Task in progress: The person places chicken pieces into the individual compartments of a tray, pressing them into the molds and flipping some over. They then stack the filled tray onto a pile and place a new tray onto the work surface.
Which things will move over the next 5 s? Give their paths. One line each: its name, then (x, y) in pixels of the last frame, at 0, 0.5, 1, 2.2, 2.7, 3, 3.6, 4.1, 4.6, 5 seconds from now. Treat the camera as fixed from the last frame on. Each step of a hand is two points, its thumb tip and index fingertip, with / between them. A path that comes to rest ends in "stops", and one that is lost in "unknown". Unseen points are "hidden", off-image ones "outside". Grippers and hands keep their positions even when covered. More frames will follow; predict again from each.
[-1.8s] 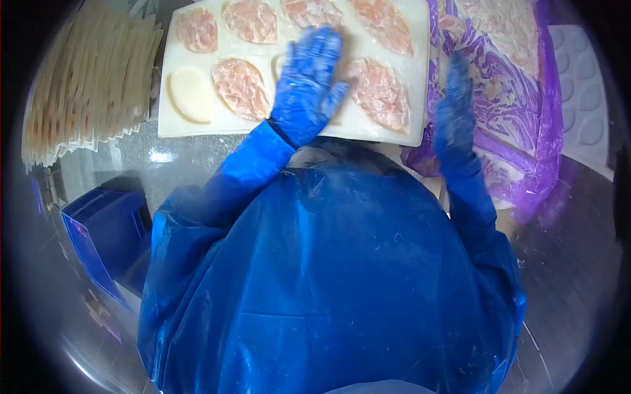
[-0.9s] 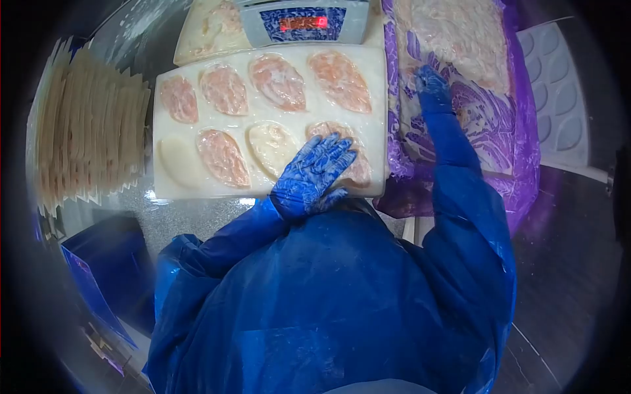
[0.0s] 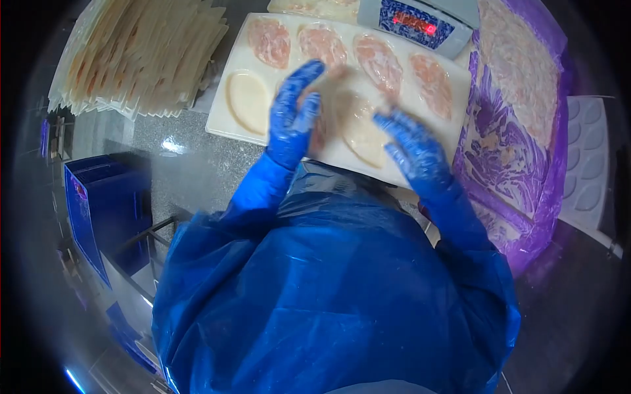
raw chicken piece: (383, 106) (366, 135) (361, 127) stops
raw chicken piece: hidden hidden hidden hidden hidden hidden (493, 108) (482, 117) (489, 111) (251, 87)
left hand: (318, 95)/(317, 69) (367, 145)/(362, 115) (315, 120)/(334, 102) (379, 159)/(392, 119) (380, 161)/(395, 116) (380, 157)/(391, 119) (325, 130)/(335, 104) (308, 123)/(321, 99) (239, 98)/(248, 79) (181, 107)/(184, 90)
right hand: (388, 147)/(382, 117) (375, 133)/(371, 117) (388, 182)/(378, 160) (529, 139)/(532, 132) (502, 71)/(504, 64) (494, 121)/(499, 107) (490, 125)/(491, 116) (481, 120)/(493, 107) (493, 114)/(499, 102) (279, 94)/(261, 77)

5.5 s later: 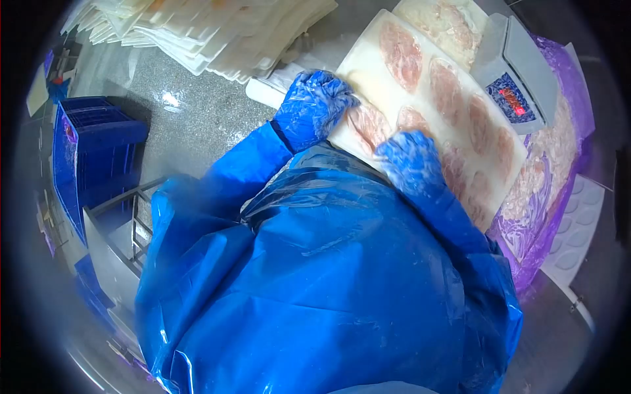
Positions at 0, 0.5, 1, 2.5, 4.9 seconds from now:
raw chicken piece: (367, 123) (369, 101) (366, 102) (368, 111) hidden
left hand: (341, 108)/(356, 100) (356, 151)/(369, 130) (367, 106)/(380, 74) (354, 97)/(335, 67) (191, 9)/outside
right hand: (383, 162)/(377, 144) (387, 121)/(372, 99) (356, 164)/(359, 128) (522, 148)/(523, 140) unknown

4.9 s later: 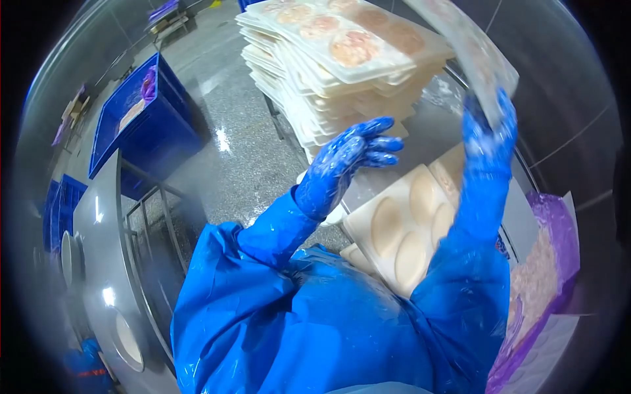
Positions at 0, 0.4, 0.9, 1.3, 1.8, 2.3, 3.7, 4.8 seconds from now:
white plastic mold tray: (471, 44) (344, 23) hidden hidden hidden hidden hidden hidden
white plastic mold tray: (414, 229) (414, 229) (424, 267) (414, 256) stops
handful of raw chicken pieces: hidden hidden hidden (489, 329) (513, 323) (432, 259) (431, 274) (431, 274)
left hand: (363, 138)/(389, 120) (322, 140)/(346, 129) (496, 243)/(498, 239) (486, 324)/(502, 321) (510, 323)/(525, 308) (408, 266)/(415, 261) (402, 177)/(415, 179) (436, 210)/(448, 190)
right hand: (498, 97)/(493, 82) (428, 28)/(416, 42) (510, 293)/(500, 289) (481, 335)/(499, 331) (507, 321)/(511, 317) (440, 280)/(448, 272) (421, 217)/(425, 205) (461, 269)/(466, 260)

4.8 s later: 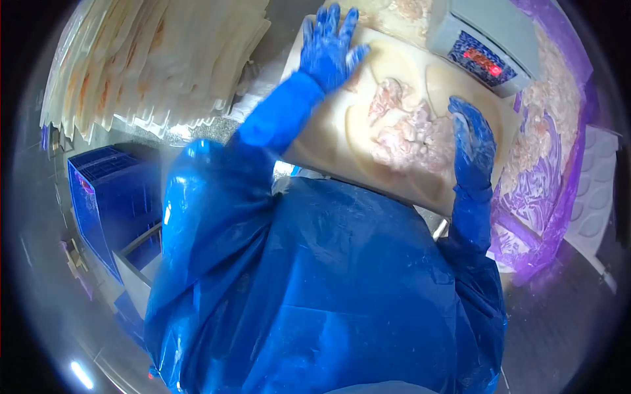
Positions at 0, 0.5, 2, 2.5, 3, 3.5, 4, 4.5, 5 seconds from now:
raw chicken piece: (340, 64) (328, 47) stops
raw chicken piece: (387, 98) (373, 95) (310, 124) (303, 114) (321, 139) stops
raw chicken piece: hidden hidden hidden hidden (415, 121) (408, 78) (430, 84) (406, 78) (402, 82)
left hand: (368, 54)/(363, 20) (368, 99)/(368, 89) (288, 156)/(306, 133) (319, 177)/(325, 134) (414, 121)/(420, 101) (405, 67)/(409, 59) (414, 85)/(423, 74) (382, 46)/(391, 37) (390, 80)/(392, 62)
right hand: (452, 117)/(452, 101) (382, 104)/(380, 84) (341, 161)/(324, 144) (401, 150)/(396, 134) (444, 137)/(449, 133) (419, 94)/(431, 85) (426, 100)/(424, 76) (417, 84)/(433, 57) (402, 90)/(409, 81)

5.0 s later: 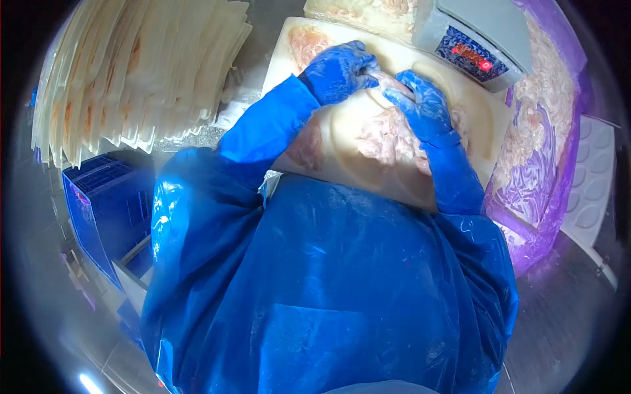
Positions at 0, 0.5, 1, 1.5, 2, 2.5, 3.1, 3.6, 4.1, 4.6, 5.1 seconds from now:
raw chicken piece: (387, 83) (392, 79) (384, 79) (381, 75) (377, 72) (370, 67) stops
raw chicken piece: hidden hidden hidden hidden hidden hidden (430, 134) (444, 135) (484, 153) (482, 140) (477, 120)
left hand: (375, 82)/(377, 62) (373, 61)/(367, 48) (376, 58)/(378, 48) (348, 63)/(367, 60) (383, 84)/(394, 56) (410, 138)/(424, 123) (429, 138)/(429, 125) (459, 152)/(461, 145) (507, 177)/(511, 168) (492, 137)/(497, 127) (483, 122)/(500, 115)
right hand: (388, 91)/(395, 81) (413, 79)/(407, 63) (391, 71)/(388, 63) (412, 58)/(404, 43) (448, 120)/(441, 110) (461, 180)/(463, 174) (451, 146)/(455, 133) (452, 155)/(450, 134) (493, 170)/(498, 141) (508, 153)/(504, 139) (491, 144)/(492, 142)

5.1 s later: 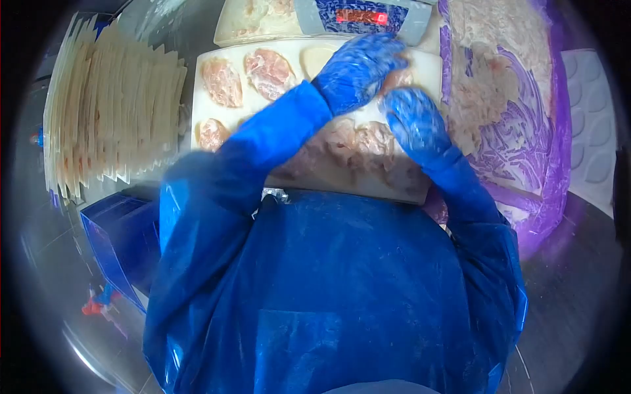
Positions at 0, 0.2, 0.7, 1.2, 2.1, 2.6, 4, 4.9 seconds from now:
raw chicken piece: hidden hidden (368, 151) (392, 167) (322, 81) (322, 81) hidden (334, 89)
raw chicken piece: hidden hidden hidden hidden hidden (360, 149) (376, 149) (386, 163)
left hand: (386, 78)/(404, 61) (358, 71)/(370, 56) (351, 148)/(354, 125) (376, 156)/(381, 136) (298, 71)/(308, 62) (345, 102)/(353, 79) (371, 137)/(369, 95) (370, 157)/(387, 140)
right hand: (409, 99)/(413, 97) (422, 129)/(420, 118) (384, 145)/(385, 131) (415, 173)/(421, 156) (355, 94)/(344, 73) (401, 130)/(395, 116) (440, 128)/(430, 103) (398, 187)/(393, 165)

